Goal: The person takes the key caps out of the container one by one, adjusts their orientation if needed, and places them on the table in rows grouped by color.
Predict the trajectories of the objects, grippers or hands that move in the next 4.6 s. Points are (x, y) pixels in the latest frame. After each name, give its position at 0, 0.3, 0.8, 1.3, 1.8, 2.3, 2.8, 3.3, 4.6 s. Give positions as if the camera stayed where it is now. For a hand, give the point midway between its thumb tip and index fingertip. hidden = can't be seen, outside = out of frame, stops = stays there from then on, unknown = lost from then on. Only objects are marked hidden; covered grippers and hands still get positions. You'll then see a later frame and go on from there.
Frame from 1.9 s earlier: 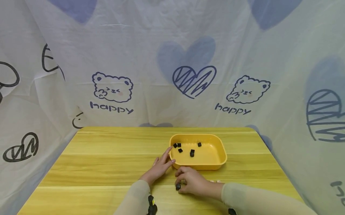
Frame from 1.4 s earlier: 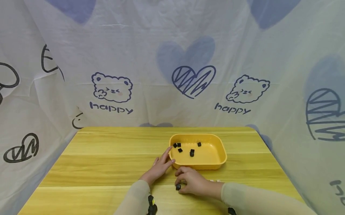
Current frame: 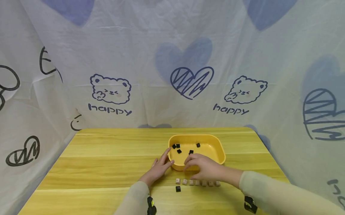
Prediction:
black key cap: (191, 155) (191, 155) (191, 155) (191, 156) (194, 159) (197, 157) (199, 155) (200, 161) (187, 185)
right hand: (185, 171) (187, 159) (189, 153) (188, 156) (190, 158) (194, 156) (195, 154) (196, 161) (183, 182)

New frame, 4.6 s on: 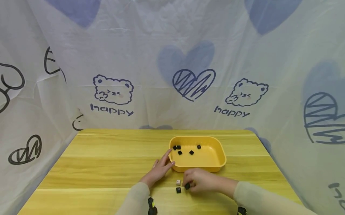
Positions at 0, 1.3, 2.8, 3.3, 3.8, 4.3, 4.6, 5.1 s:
black key cap: (191, 152) (191, 152) (191, 152) (191, 152) (191, 152) (192, 152) (193, 153) (197, 156)
right hand: (184, 183) (183, 186) (186, 174) (189, 157) (190, 153) (190, 153) (191, 154) (194, 156)

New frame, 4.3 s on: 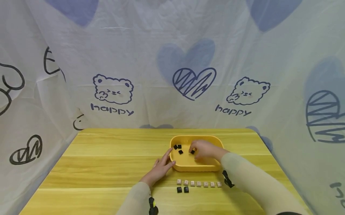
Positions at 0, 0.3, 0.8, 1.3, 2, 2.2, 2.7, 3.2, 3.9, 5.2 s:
black key cap: (192, 152) (194, 152) (198, 155) (200, 156) (203, 159) (203, 161) (198, 174) (197, 184) (194, 186) (193, 188)
right hand: (191, 153) (191, 154) (194, 155) (197, 154) (199, 157) (199, 160) (195, 173) (194, 182) (191, 184) (189, 187)

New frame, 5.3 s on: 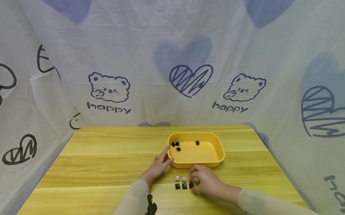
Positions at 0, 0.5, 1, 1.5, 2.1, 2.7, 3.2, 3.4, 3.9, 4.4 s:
black key cap: (197, 143) (197, 143) (197, 143) (197, 143) (202, 148) (203, 151) (204, 153) (204, 156) (202, 168) (200, 178)
right hand: (188, 183) (191, 163) (195, 149) (195, 146) (197, 150) (198, 153) (199, 152) (200, 155) (197, 167) (196, 176)

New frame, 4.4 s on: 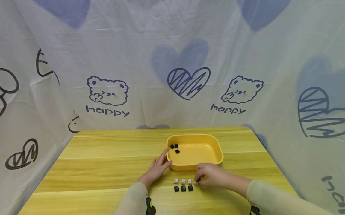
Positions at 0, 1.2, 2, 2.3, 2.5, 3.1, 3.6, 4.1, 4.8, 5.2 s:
black key cap: (198, 180) (196, 188) stops
right hand: (195, 178) (193, 186) (193, 185) (193, 186) (193, 186) (188, 171) (180, 152) stops

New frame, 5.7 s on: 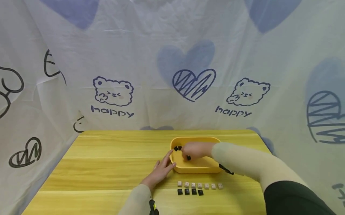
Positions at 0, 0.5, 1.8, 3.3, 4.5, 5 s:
black key cap: (189, 158) (195, 155) (210, 177) (208, 191) stops
right hand: (186, 157) (191, 155) (206, 174) (204, 188) (189, 156) (183, 150)

